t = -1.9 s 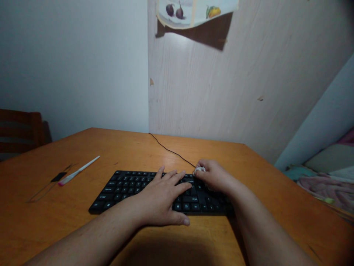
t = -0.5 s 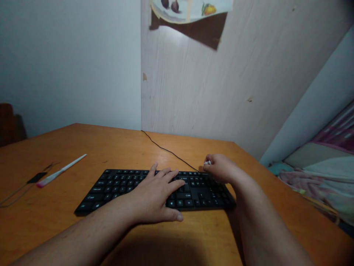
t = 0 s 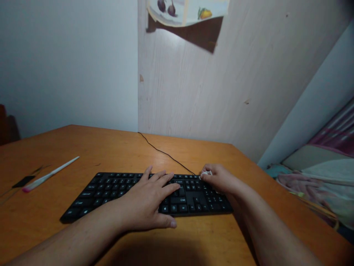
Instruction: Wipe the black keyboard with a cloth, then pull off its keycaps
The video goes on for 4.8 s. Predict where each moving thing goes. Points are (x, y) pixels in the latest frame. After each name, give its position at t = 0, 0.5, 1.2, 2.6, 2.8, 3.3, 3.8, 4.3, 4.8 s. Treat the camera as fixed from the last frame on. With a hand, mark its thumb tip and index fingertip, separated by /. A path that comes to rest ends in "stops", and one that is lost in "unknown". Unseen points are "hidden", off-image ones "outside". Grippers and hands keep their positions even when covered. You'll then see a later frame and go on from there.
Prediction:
black keyboard: (153, 194) (144, 194) (131, 194) (125, 195) stops
small white cloth: (206, 174) (213, 173) (201, 180) (203, 183) (202, 183) (203, 182) (197, 181) (197, 182) (194, 181)
right hand: (204, 175)/(203, 176) (210, 177)/(210, 177) (196, 175)/(198, 178) (199, 189)/(197, 186) (198, 188)/(197, 185) (198, 188)/(197, 186) (192, 185)/(193, 185) (193, 185)/(192, 187) (189, 183)/(188, 185)

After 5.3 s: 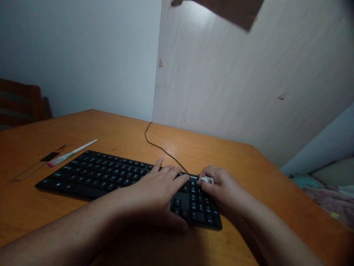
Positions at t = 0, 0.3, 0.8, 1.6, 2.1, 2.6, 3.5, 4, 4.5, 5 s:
small white cloth: (207, 180) (206, 180) (202, 181) (201, 186) (207, 187) (207, 188) (213, 188) (221, 188) (215, 186) (215, 193)
left hand: (186, 234)/(192, 178) (187, 232)/(192, 179) (187, 233)/(191, 178) (188, 233)/(192, 180) (188, 233)/(192, 179) (188, 234)/(192, 179) (188, 233)/(192, 178) (184, 233)/(190, 178) (181, 228)/(189, 177) (182, 229)/(189, 177)
right hand: (202, 183)/(201, 184) (199, 181)/(198, 183) (196, 183)/(195, 183) (199, 189)/(197, 189) (205, 190)/(203, 191) (204, 190)/(202, 192) (211, 192)/(211, 194) (218, 197)/(215, 193) (218, 198)/(213, 195) (219, 201)/(213, 199)

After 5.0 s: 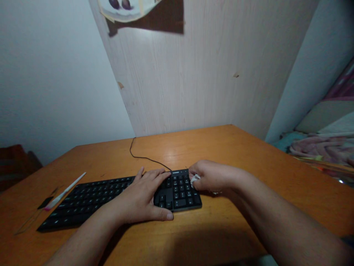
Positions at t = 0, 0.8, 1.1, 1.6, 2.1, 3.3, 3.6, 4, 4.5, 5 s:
small white cloth: (195, 180) (198, 182) (198, 182) (197, 185) (194, 190) (194, 185) (194, 184) (195, 179) (193, 179) (192, 177)
right hand: (199, 185)/(195, 186) (203, 192)/(198, 191) (204, 191)/(199, 191) (201, 193)/(195, 192) (199, 195)/(195, 198) (199, 190)/(196, 191) (198, 189)/(195, 190) (196, 184)/(193, 185) (195, 184)/(193, 185) (183, 173)/(186, 175)

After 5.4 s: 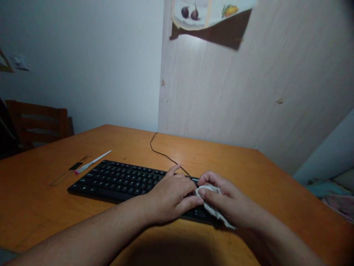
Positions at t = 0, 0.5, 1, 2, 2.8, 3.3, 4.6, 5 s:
small white cloth: (211, 198) (208, 191) (222, 184) (214, 189) (212, 193) (212, 197) (212, 209) (205, 210)
left hand: (202, 202)/(194, 201) (198, 184)/(193, 200) (190, 182)/(188, 183) (194, 227)/(193, 178) (194, 222)/(193, 179) (195, 227)/(194, 180) stops
right hand: (201, 189)/(201, 189) (200, 194)/(196, 192) (216, 185)/(215, 190) (211, 193)/(212, 196) (206, 193)/(205, 197) (209, 199)/(208, 203) (214, 215)/(209, 214) (207, 216)/(205, 218)

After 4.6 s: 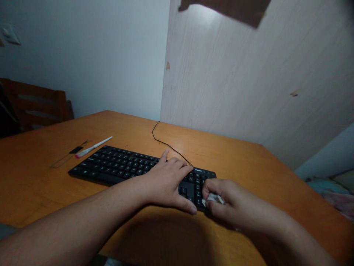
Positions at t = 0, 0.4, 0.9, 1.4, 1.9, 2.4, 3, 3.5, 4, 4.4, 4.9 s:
small white cloth: (214, 199) (207, 200) (211, 201) (213, 201) (217, 189) (205, 192) (210, 185) (206, 185) (206, 179) (206, 180) (207, 175)
right hand: (215, 205)/(211, 204) (208, 206)/(206, 207) (210, 205)/(209, 208) (212, 205)/(210, 208) (212, 194)/(210, 195) (205, 195)/(203, 196) (206, 187)/(206, 190) (203, 188)/(202, 190) (204, 179)/(202, 181) (202, 182)/(201, 184) (202, 176)/(200, 178)

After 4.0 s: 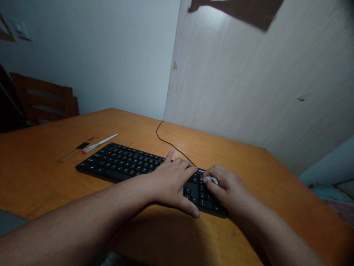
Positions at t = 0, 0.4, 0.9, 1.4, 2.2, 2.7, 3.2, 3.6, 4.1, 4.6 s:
small white cloth: (211, 180) (210, 181) (211, 177) (210, 180) (209, 179) (210, 188) (212, 204) (218, 210) (215, 206) (219, 176)
right hand: (208, 180)/(206, 182) (207, 183)/(205, 185) (207, 177)/(204, 179) (206, 178)/(205, 182) (208, 179)/(204, 179) (209, 190)/(205, 190) (211, 204)/(210, 207) (216, 209)/(214, 215) (215, 210)/(214, 216) (216, 177)/(214, 179)

